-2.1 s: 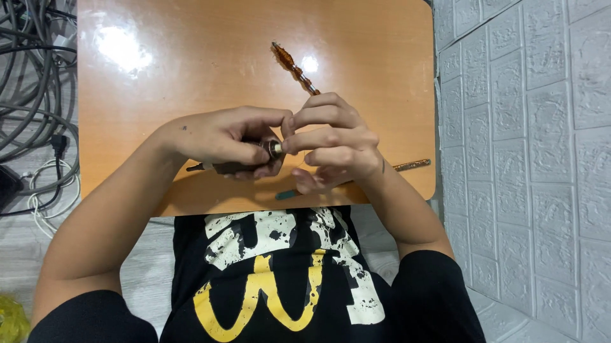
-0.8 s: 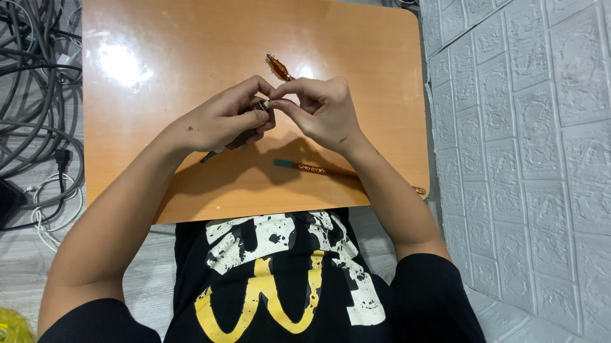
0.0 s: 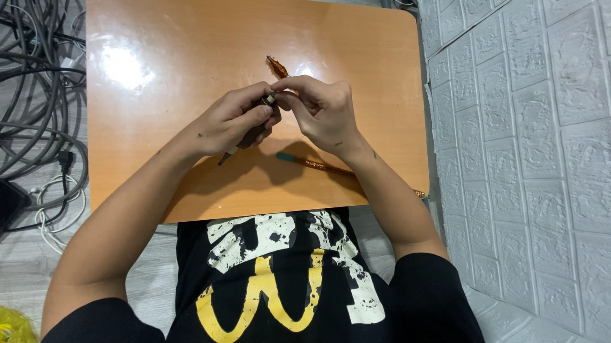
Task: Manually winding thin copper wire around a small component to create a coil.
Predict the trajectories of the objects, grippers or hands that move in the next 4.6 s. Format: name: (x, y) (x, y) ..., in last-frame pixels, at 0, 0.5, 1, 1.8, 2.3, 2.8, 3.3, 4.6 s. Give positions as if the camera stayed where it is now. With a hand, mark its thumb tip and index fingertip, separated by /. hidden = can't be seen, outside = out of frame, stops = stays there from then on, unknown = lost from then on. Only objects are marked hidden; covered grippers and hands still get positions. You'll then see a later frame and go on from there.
dark-handled screwdriver with copper coil: (251, 133) (251, 125) (245, 124) (254, 119) (257, 122) (257, 119) (262, 120) (257, 117)
blue hacksaw blade wrapped in copper wire: (347, 173) (333, 161) (417, 192) stops
left hand: (265, 109)/(284, 110) (260, 98)/(277, 88) (253, 86)/(273, 81) (260, 85)/(269, 78) (263, 94)/(273, 79) (259, 97)/(273, 80) (264, 97)/(277, 86) (259, 92)/(274, 77)
right hand: (280, 92)/(271, 82) (282, 88)/(271, 82) (280, 90)/(265, 89) (268, 101)/(261, 97) (272, 106)/(263, 105) (281, 100)/(269, 93) (276, 92)/(268, 85) (268, 97)/(267, 86)

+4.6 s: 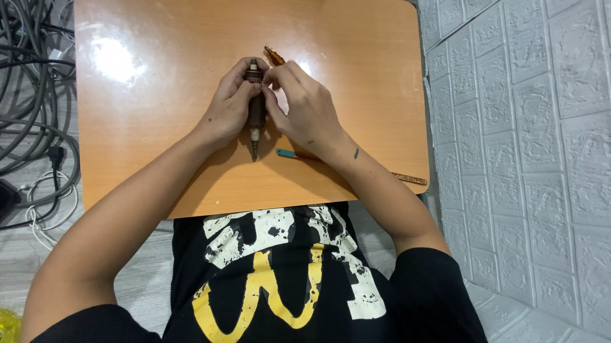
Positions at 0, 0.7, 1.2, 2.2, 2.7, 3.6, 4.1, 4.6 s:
left hand: (257, 86)/(273, 71) (254, 93)/(277, 71) (259, 92)/(282, 73) (260, 106)/(279, 63) (261, 105)/(277, 77) (257, 89)/(269, 68) (259, 89)/(271, 71) (259, 97)/(274, 72)
right hand: (267, 91)/(266, 80) (272, 87)/(271, 81) (273, 85)/(270, 75) (286, 72)/(285, 68) (287, 71)/(286, 67) (273, 86)/(265, 74) (274, 85)/(268, 77) (290, 67)/(278, 64)

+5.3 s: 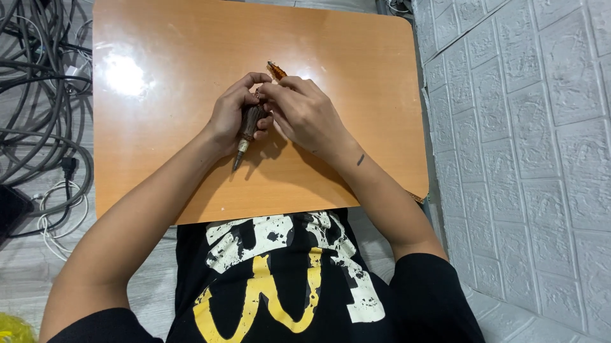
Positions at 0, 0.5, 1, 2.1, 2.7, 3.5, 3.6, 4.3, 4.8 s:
left hand: (253, 100)/(268, 79) (255, 102)/(267, 78) (257, 105)/(270, 81) (253, 103)/(263, 71) (255, 102)/(268, 75) (263, 114)/(278, 87) (264, 115)/(278, 87) (269, 112)/(280, 95) (267, 111)/(273, 125)
right hand: (269, 99)/(259, 83) (273, 101)/(263, 84) (286, 91)/(274, 74) (268, 111)/(265, 107) (271, 108)/(270, 103) (278, 93)/(275, 91) (278, 92)/(274, 90) (281, 97)/(268, 92) (280, 99)/(270, 96)

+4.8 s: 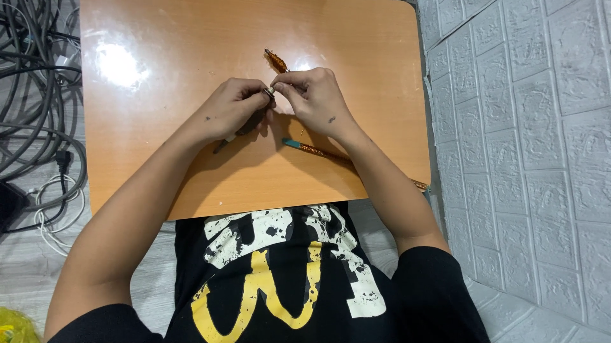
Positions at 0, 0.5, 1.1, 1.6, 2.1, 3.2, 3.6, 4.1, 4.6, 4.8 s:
drill bit wrapped in copper wire: (279, 64) (279, 64) (279, 64) (279, 64) (279, 64) (279, 64) (314, 77) (332, 39) (301, 50) (302, 50)
blue hacksaw blade wrapped in copper wire: (347, 161) (347, 161) (353, 161) (362, 152) (367, 153) stops
left hand: (267, 100)/(273, 115) (260, 91)/(273, 78) (266, 94)/(281, 78) (265, 99)/(281, 72) (264, 98)/(280, 77) (255, 89)/(266, 71) (259, 100)/(266, 67) (270, 103)/(274, 71) (269, 108)/(276, 75) (269, 109)/(276, 76)
right hand: (281, 87)/(270, 84) (278, 82)/(273, 80) (292, 74)/(288, 77) (292, 76)/(294, 75) (291, 74)/(293, 74) (324, 78)/(321, 75) (332, 84)/(330, 80) (334, 50)/(328, 33) (290, 68)/(292, 52) (289, 68)/(291, 54)

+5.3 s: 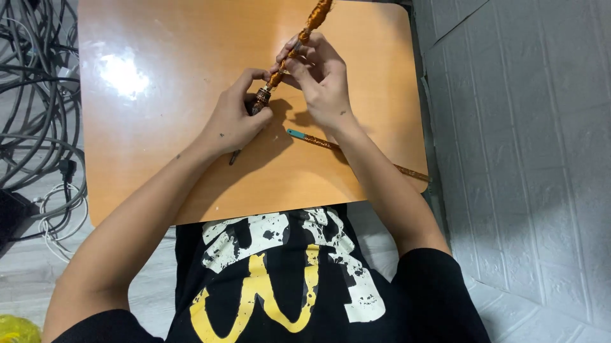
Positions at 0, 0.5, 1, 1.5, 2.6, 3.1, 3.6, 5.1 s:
dark-handled screwdriver with copper coil: (252, 115) (252, 114) (258, 110) (257, 111) (261, 115) (261, 117) (264, 114) (255, 111)
drill bit wrapped in copper wire: (297, 47) (291, 52) (295, 48) (291, 48) (306, 53) (331, 54) (295, 116) (295, 116)
left hand: (262, 112)/(270, 79) (264, 112)/(269, 79) (267, 112)/(273, 79) (266, 112)/(272, 80) (270, 112)/(277, 78) (269, 99)/(278, 82) (273, 99)/(285, 90) (253, 84)/(271, 69)
right hand: (285, 63)/(288, 49) (279, 70)/(281, 57) (282, 70)/(284, 54) (281, 70)/(281, 56) (290, 68)/(295, 55) (347, 67)/(338, 55) (302, 69)/(289, 51) (263, 96)/(265, 95)

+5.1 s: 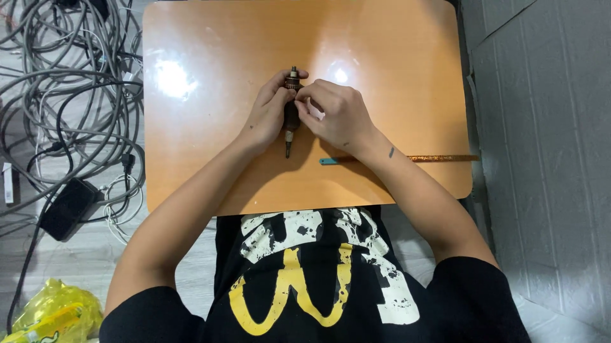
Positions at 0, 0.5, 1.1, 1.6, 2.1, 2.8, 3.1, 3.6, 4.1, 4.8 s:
dark-handled screwdriver with copper coil: (291, 114) (293, 117) (295, 121) (298, 118) (297, 116) (297, 118) (296, 119) (295, 124) (299, 118) (292, 135)
blue hacksaw blade wrapped in copper wire: (405, 159) (405, 159) (405, 159) (405, 159) (405, 159) (405, 159) (405, 159) (446, 161) (449, 165) (443, 166)
left hand: (290, 89)/(306, 75) (296, 96)/(313, 85) (298, 98)/(313, 89) (304, 99)/(318, 88) (304, 87)/(315, 90) (307, 89)/(317, 102) (302, 91)/(315, 99) (302, 101)/(316, 101) (301, 118)/(309, 96) (304, 142)/(315, 133)
right hand: (299, 99)/(301, 98) (307, 88)/(303, 86) (306, 83)/(302, 80) (314, 76)/(313, 74) (315, 71)/(315, 72) (322, 72)/(310, 69) (320, 75)/(309, 75) (317, 77)/(308, 79) (318, 97)/(308, 98) (314, 119)/(304, 122)

